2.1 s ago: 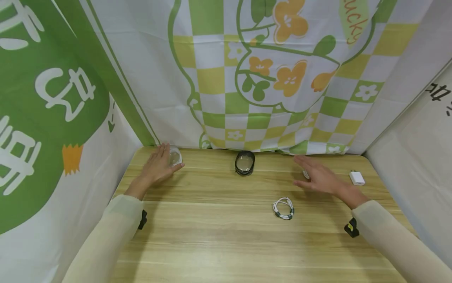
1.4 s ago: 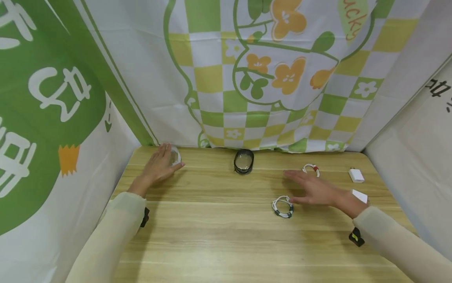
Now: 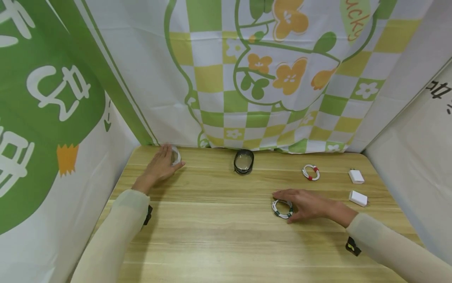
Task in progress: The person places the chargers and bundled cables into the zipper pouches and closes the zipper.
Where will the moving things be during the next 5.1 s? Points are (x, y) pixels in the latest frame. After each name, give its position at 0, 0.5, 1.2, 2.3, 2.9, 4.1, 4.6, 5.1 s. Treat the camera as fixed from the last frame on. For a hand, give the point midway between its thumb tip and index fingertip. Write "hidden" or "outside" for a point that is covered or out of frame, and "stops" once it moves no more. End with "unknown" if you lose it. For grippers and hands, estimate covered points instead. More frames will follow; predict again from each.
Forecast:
plain white coiled cable: (173, 156) (174, 156) (175, 156) hidden (193, 169) (204, 174) stops
white coiled cable with green ties: (282, 208) (283, 209) (281, 207) (282, 197) (283, 189) (281, 182) (277, 179) (275, 179)
right hand: (272, 206) (272, 208) (271, 207) (274, 196) (274, 189) (272, 181) (268, 179) (266, 178)

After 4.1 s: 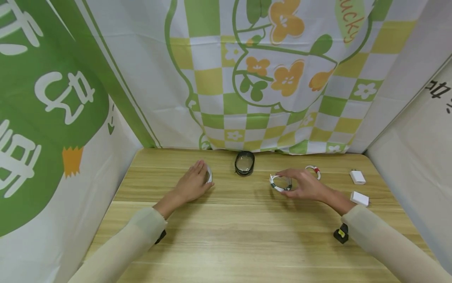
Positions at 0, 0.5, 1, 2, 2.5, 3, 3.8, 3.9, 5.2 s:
white coiled cable with green ties: (281, 182) (278, 180) (275, 179) (268, 177) (262, 174) (255, 171) (239, 165) (238, 165) (219, 165)
left hand: (204, 172) (203, 172) (202, 170) (197, 166) (195, 165) (197, 169) (191, 167) (191, 167) (186, 170)
right hand: (272, 182) (269, 180) (266, 179) (259, 176) (254, 174) (246, 171) (229, 166) (228, 166) (211, 165)

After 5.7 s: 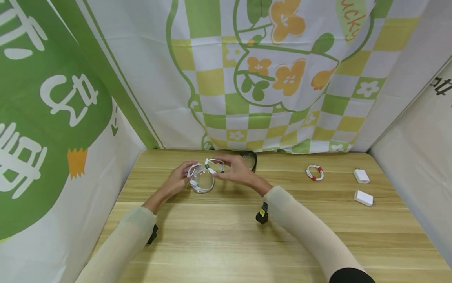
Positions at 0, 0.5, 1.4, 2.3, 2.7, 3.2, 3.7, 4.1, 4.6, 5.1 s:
white coiled cable with green ties: (215, 166) (210, 168) (203, 173) (202, 176) stops
right hand: (207, 167) (202, 168) (196, 172) (194, 176) (193, 177) (193, 176) (194, 176) stops

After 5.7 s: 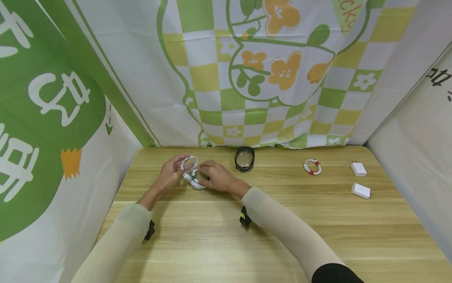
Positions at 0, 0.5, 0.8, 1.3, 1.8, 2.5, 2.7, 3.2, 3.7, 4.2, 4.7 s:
right hand: (193, 175) (197, 170) (202, 169) (208, 167) (213, 168) (223, 164) (227, 162) (234, 155) (241, 153) (252, 152) (260, 156)

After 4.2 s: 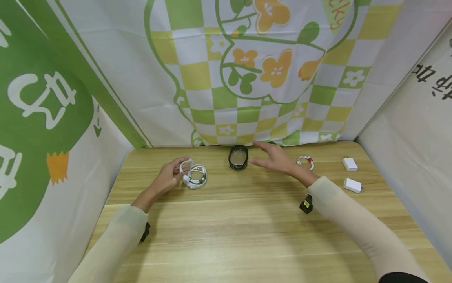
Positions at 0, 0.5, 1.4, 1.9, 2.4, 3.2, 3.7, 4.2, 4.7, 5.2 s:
right hand: (245, 151) (253, 154) (268, 158) (275, 161) (283, 163) (298, 166) (307, 170) (316, 172) (324, 175) (330, 179)

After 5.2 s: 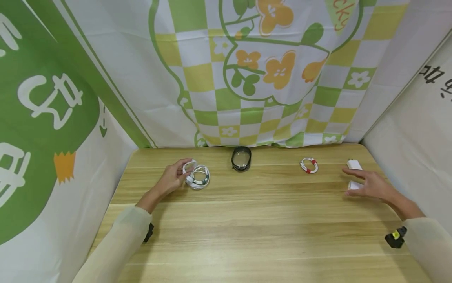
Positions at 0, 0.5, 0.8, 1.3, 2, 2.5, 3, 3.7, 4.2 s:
white charger: (356, 187) (356, 187) (356, 187) (357, 187) (357, 187) (355, 186) (351, 183) (344, 181) (339, 180)
right hand: (335, 181) (340, 185) (341, 187) (341, 188) (340, 186) (339, 185) (334, 183) (328, 181) (323, 180)

